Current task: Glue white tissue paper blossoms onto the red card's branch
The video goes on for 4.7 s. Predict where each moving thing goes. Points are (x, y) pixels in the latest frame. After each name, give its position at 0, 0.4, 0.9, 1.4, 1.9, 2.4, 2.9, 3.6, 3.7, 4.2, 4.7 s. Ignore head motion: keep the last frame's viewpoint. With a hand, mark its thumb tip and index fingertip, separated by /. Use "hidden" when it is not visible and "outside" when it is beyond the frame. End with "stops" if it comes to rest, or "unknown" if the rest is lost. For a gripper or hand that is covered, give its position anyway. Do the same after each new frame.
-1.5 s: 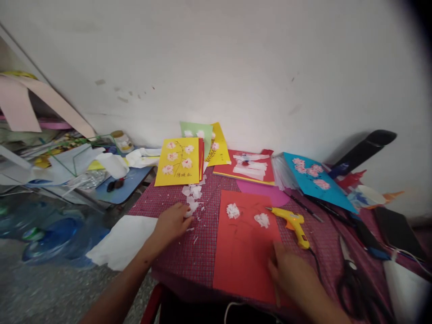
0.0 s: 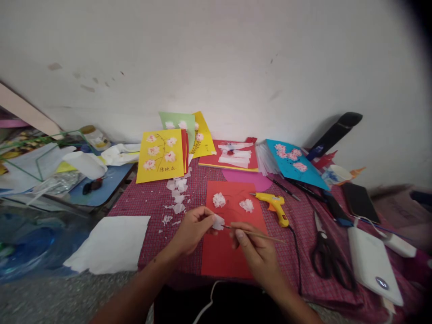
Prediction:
wooden craft stick: (255, 234) (252, 229) (256, 225) (259, 228) (268, 212) (277, 198) (270, 200) (259, 203) (259, 203) (261, 201) (269, 204)
small white tissue piece: (218, 222) (221, 224) (229, 230) (239, 236) (251, 213) (250, 204) stops
left hand: (217, 217)/(216, 222) (222, 224)/(222, 219) (231, 230)/(229, 226) (236, 240)/(238, 239) (246, 217)/(251, 218) (240, 205)/(249, 203) (237, 210)/(244, 210) (237, 209)/(243, 207) (237, 208)/(245, 206) stops
right hand: (239, 233)/(230, 227) (238, 227)/(231, 232) (244, 224)/(241, 225) (245, 230)/(244, 233) (255, 211)/(256, 217) (269, 197)/(267, 201) (263, 199)/(260, 202) (256, 204)/(251, 205) (254, 204)/(250, 206) (256, 202)/(251, 204) (267, 204)/(264, 208)

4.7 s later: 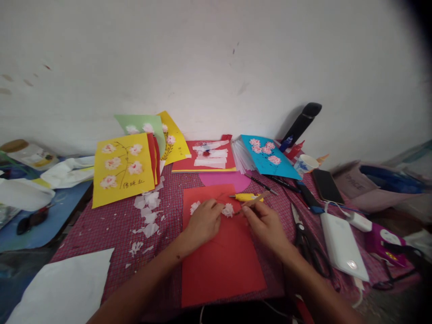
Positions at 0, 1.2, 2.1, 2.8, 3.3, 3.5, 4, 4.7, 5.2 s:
wooden craft stick: (249, 205) (249, 257) stops
long translucent glue stick: hidden hidden hidden hidden (247, 163) (276, 180) (269, 203) (281, 223) outside
left hand: (218, 215)/(224, 210) (200, 227)/(209, 227) (196, 220)/(205, 217) (199, 223)/(210, 221) (202, 221)/(209, 218) (227, 232)/(234, 232) (258, 237)/(263, 225) (277, 218)/(268, 212) unknown
right hand: (245, 209)/(243, 213) (246, 193)/(247, 200) (266, 204)/(263, 207) unknown

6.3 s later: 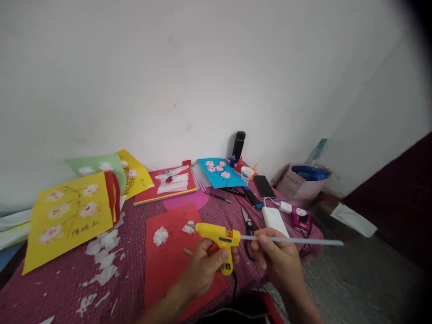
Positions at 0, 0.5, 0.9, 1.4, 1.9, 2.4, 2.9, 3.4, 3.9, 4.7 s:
yellow hot glue gun: (222, 237) (225, 245) (223, 245) (222, 246) (221, 246) (221, 245) (221, 246) (220, 246) (219, 240) (231, 261)
long translucent glue stick: (292, 240) (279, 241) (277, 237) (275, 236) (275, 239) (274, 238) (272, 234) (272, 233) (260, 232) (261, 252)
left hand: (227, 250)/(230, 244) (237, 258)/(240, 246) (236, 258)/(238, 248) (235, 259)/(239, 252) (234, 259)/(238, 254) (235, 259)/(241, 254) (235, 260)/(240, 254) (235, 260)/(242, 255) (228, 253)/(233, 248) (225, 278)/(241, 279)
right hand: (258, 235)/(254, 235) (255, 237)/(249, 243) (252, 235)/(248, 246) (251, 234)/(248, 248) (251, 239)/(245, 236) (248, 237)/(245, 248) (246, 237)/(244, 248) (244, 237)/(243, 247) (240, 246)/(235, 243) (226, 291)/(235, 318)

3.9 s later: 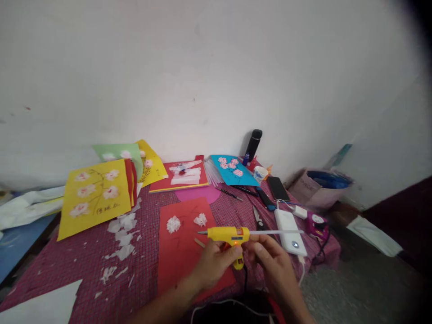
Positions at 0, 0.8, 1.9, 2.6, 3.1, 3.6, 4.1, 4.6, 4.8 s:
yellow hot glue gun: (231, 235) (238, 257) (232, 235) (235, 217) (212, 188) (206, 194) (201, 196) stops
long translucent glue stick: (276, 232) (278, 252) (263, 247) (273, 218) (226, 171) (223, 162) (214, 163) (211, 166) (211, 166)
left hand: (243, 248)/(246, 244) (240, 272)/(254, 276) (147, 280)/(157, 276) (169, 254)/(177, 252) (188, 228)/(199, 217) (196, 236)/(201, 233) (195, 238)/(195, 240) stops
right hand: (254, 243)/(248, 240) (238, 284)/(245, 311) (224, 249)/(225, 247) (228, 227)/(230, 232) (208, 194)/(214, 200) (203, 198)/(210, 204) (200, 199)/(210, 206) stops

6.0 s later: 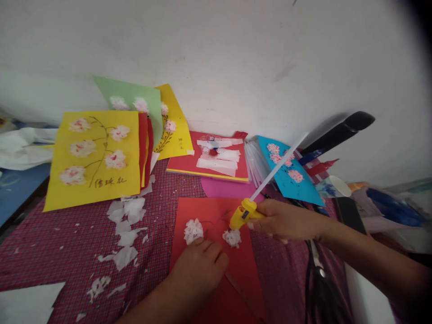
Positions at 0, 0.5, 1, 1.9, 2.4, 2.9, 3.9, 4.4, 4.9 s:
wooden craft stick: (240, 294) (240, 294) (240, 294) (240, 294) (235, 278) (256, 298) outside outside outside
yellow hot glue gun: (245, 212) (247, 211) (249, 223) (261, 235) (267, 241) stops
long translucent glue stick: (280, 166) (282, 163) (341, 219) (298, 227) stops
small white tissue piece: hidden hidden hidden hidden hidden (132, 208) outside outside (187, 314)
left hand: (221, 265)/(219, 266) (221, 265)/(219, 266) (221, 265)/(220, 265) (227, 311)/(227, 305) (111, 245)/(118, 242) (125, 219)/(130, 218) outside outside (194, 314)/(194, 312)
right hand: (247, 225)/(263, 231) (249, 224)/(265, 235) (249, 235)/(243, 234) (264, 245)/(268, 249) (240, 281)/(241, 283) (257, 306)/(254, 302) outside outside (254, 308)/(229, 306)

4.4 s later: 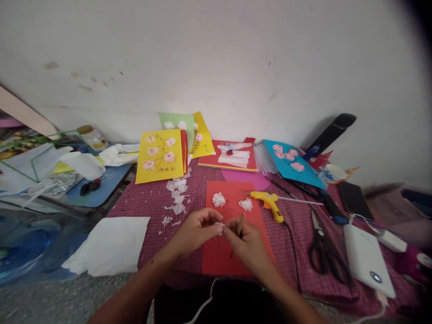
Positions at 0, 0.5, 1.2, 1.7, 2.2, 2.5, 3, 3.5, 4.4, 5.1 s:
wooden craft stick: (238, 232) (251, 222) (251, 222) (252, 215) (254, 213) (250, 205) (248, 171) (246, 179) (247, 178) (244, 181)
small white tissue piece: (219, 229) (220, 223) (223, 224) (227, 219) (231, 215) (234, 215) (244, 192) (243, 194) (244, 197) (244, 198)
left hand: (223, 228)/(222, 223) (224, 221)/(223, 225) (225, 223)/(226, 225) (228, 224)/(230, 223) (230, 217)/(231, 218) (237, 215)/(235, 218) (245, 196)/(241, 198) (241, 195)/(240, 198) (238, 197)/(240, 202) (239, 196)/(246, 196)
right hand: (222, 226)/(224, 235) (255, 212)/(242, 219) (254, 216)/(245, 219) (255, 208)/(249, 212) (253, 211)/(247, 211) (246, 209)/(244, 212) (244, 176)/(244, 180) (242, 181)/(244, 185) (243, 189)/(246, 194) (245, 189)/(246, 193)

